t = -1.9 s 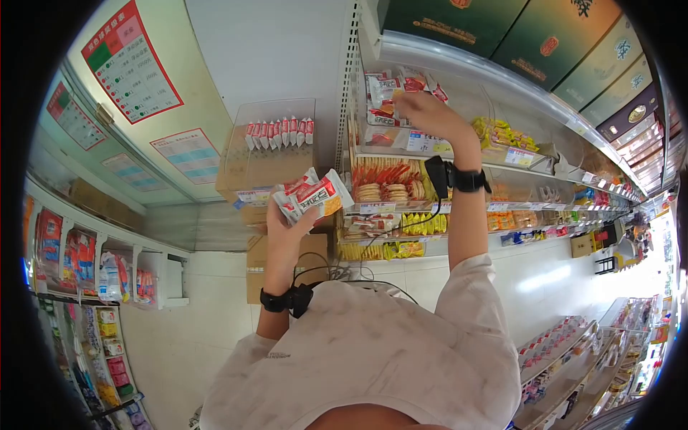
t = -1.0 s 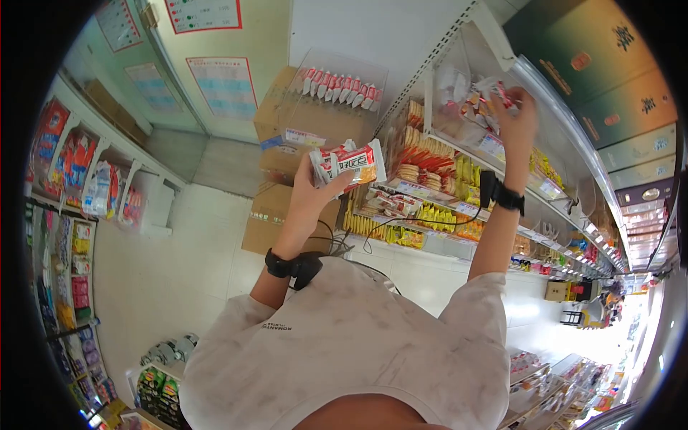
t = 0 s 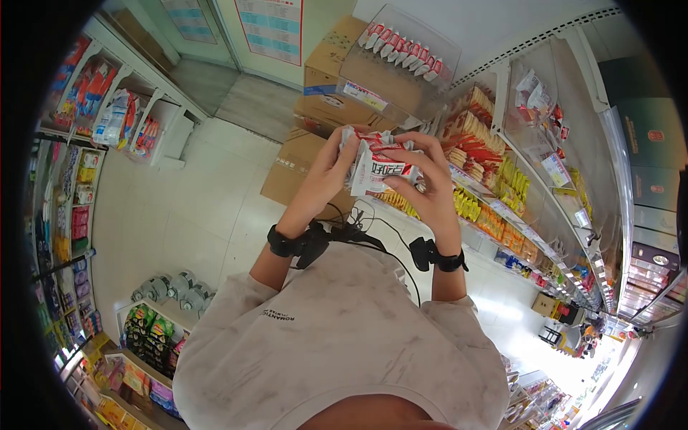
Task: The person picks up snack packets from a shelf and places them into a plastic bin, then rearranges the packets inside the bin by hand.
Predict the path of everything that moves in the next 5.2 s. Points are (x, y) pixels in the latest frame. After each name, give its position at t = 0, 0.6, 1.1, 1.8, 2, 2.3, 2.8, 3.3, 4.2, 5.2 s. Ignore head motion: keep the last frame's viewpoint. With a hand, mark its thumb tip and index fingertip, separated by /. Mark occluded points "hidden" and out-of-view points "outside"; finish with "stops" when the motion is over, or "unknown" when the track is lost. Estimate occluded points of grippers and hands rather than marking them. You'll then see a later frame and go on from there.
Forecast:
bunch of red and white snack packets: (369, 154) (437, 152) (435, 122) (342, 81) (344, 76) (375, 71) (411, 50) (405, 44) (380, 50) (378, 50)
red and white snack packet: (382, 170) (448, 166) (449, 135) (335, 94) (335, 86) hidden hidden hidden hidden hidden
left hand: (357, 138)/(367, 132) (429, 178)/(409, 109) (433, 136)/(404, 102) (311, 76)/(334, 69) (320, 65)/(343, 61) (361, 56)/(367, 54) (398, 32)/(397, 32) (404, 29)/(405, 32) (379, 47)/(373, 53) (376, 55)/(381, 43)
right hand: (387, 183)/(389, 153) (444, 185)/(444, 126) (433, 150)/(444, 107) (325, 106)/(356, 59) (330, 105)/(357, 60) (361, 87)/(391, 55) (401, 56)/(423, 42) (402, 52)/(413, 49) (373, 59)/(389, 51) (383, 63)/(387, 62)

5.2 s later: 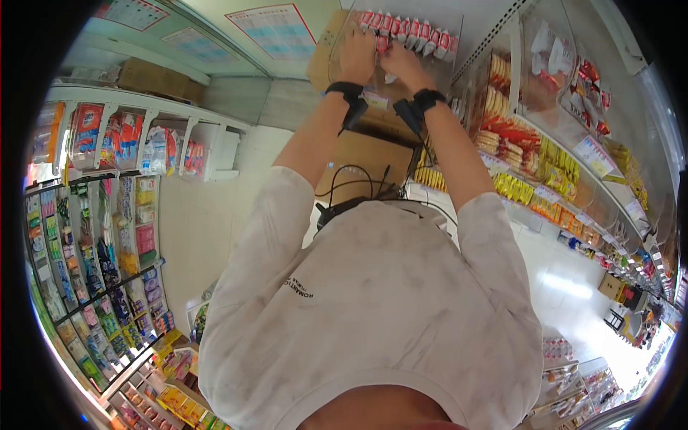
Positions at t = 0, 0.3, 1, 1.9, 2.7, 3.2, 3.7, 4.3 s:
left hand: (367, 48)/(368, 34) (373, 62)/(373, 48) (378, 64)/(384, 46) (379, 69)/(386, 46) (373, 69)/(363, 49) (385, 72)/(389, 45) (390, 77)/(397, 53) (390, 76)/(387, 48)
right hand: (380, 52)/(388, 49) (381, 52)/(388, 48) (385, 53)/(404, 44) (394, 54)/(402, 51) (383, 61)/(397, 60) (395, 59)/(410, 47) (389, 46)/(389, 44) (392, 48)/(396, 46)

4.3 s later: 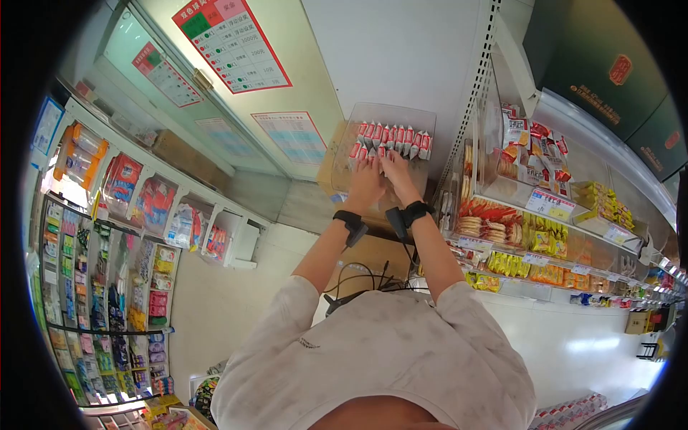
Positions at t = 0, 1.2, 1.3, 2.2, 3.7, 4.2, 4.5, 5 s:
bunch of red and white snack packets: hidden hidden hidden hidden (440, 224) (396, 228) (405, 230) (436, 246)
red and white snack packet: hidden hidden hidden hidden hidden (519, 151) (495, 234) (447, 239)
left hand: (381, 181)/(377, 157) (366, 195)/(359, 179) (351, 204)/(344, 189) (325, 251)/(325, 237) (445, 213)/(448, 199) (373, 213)/(406, 208) (382, 213)/(416, 211) (439, 233)/(453, 225)
right hand: (382, 156)/(386, 153) (373, 160)/(389, 147) (369, 159)/(386, 147) (395, 235)/(386, 222) (517, 150)/(513, 114) (530, 150)/(521, 131) (504, 248)/(519, 226) (453, 252)/(461, 232)

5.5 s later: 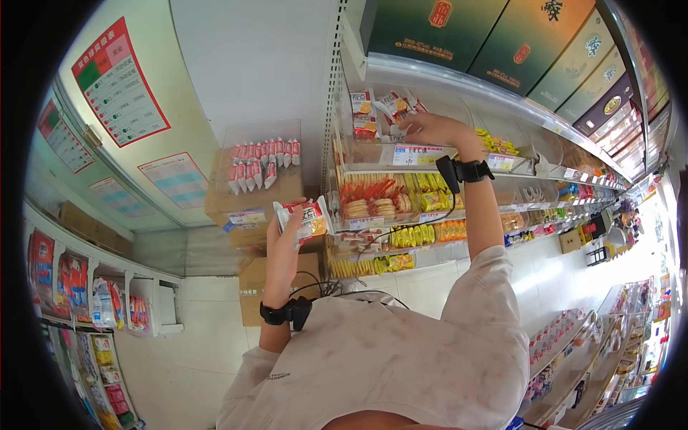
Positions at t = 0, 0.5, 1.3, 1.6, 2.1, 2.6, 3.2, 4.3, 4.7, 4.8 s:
bunch of red and white snack packets: (304, 219) (310, 211) (310, 210) (315, 211) (322, 213) (296, 212) (301, 214) (224, 262) (255, 260) (264, 250)
red and white snack packet: (402, 130) (400, 132) (338, 217) (327, 218) (329, 216) (301, 211) (306, 213) hidden hidden hidden
red and white snack packet: hidden hidden hidden hidden hidden (391, 130) (363, 201) (246, 270) (268, 268) (275, 255)
left hand: (295, 208)/(302, 201) (304, 201)/(310, 196) (312, 205)/(320, 197) (300, 205)/(315, 193) (325, 218)/(316, 192) (294, 213)/(286, 199) (305, 217)/(292, 200) (219, 276)/(229, 239) (252, 273)/(246, 237) (255, 260)/(253, 234)
right hand: (409, 137)/(403, 128) (404, 124)/(399, 119) (349, 217)/(349, 201) (332, 216)/(332, 200) (395, 121)/(388, 109) (409, 146)/(393, 131) (370, 215)/(365, 182) (253, 278)/(238, 255) (267, 281)/(247, 231) (275, 269)/(259, 227)

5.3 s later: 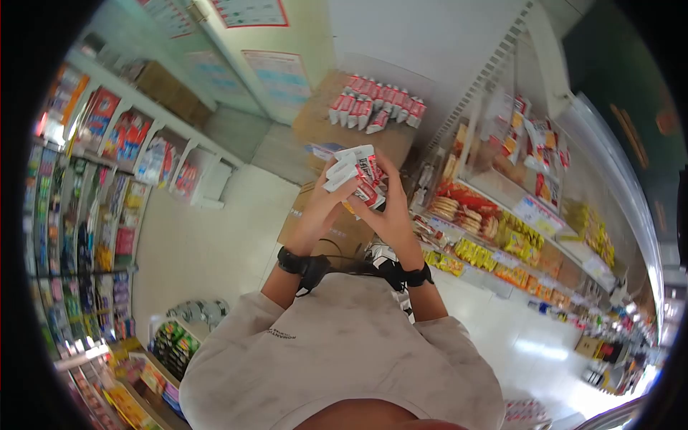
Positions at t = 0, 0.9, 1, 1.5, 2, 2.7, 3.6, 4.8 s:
bunch of red and white snack packets: (359, 176) (348, 152) (354, 143) (398, 118) (395, 116) (397, 115) (398, 120) (397, 122)
left hand: (352, 176)/(352, 156) (333, 146)/(345, 135) (338, 135)/(352, 126) (362, 122)/(368, 113) (363, 134)/(368, 120) (361, 139)/(369, 116) (361, 140)/(370, 116) (360, 133)/(361, 127)
right hand: (353, 199)/(377, 157) (328, 175)/(367, 129) (331, 162)/(376, 116) (373, 119)/(422, 104) (371, 128)/(401, 91) (374, 129)/(403, 107) (373, 115)/(405, 114) (377, 141)/(384, 139)

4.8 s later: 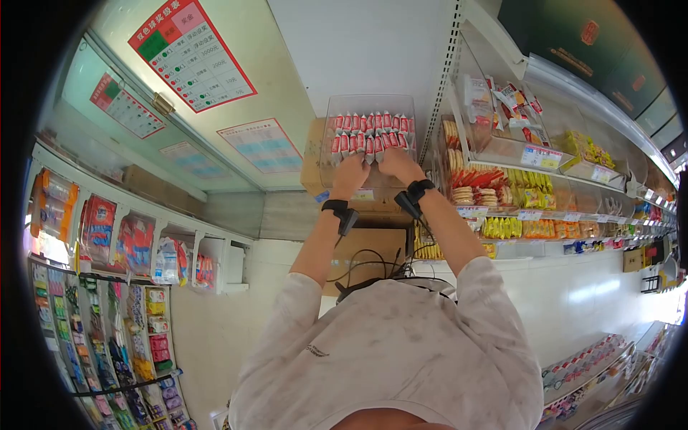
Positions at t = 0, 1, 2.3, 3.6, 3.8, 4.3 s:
left hand: (366, 162)/(364, 158) (359, 162)/(354, 163) (370, 165)/(366, 160) (344, 215)/(343, 206) (350, 226)/(350, 215) (390, 216)/(392, 205)
right hand: (383, 165)/(386, 161) (371, 174)/(377, 178) (375, 181)/(380, 186) (418, 203)/(414, 197) (441, 197)/(435, 187) (544, 128)/(545, 121)

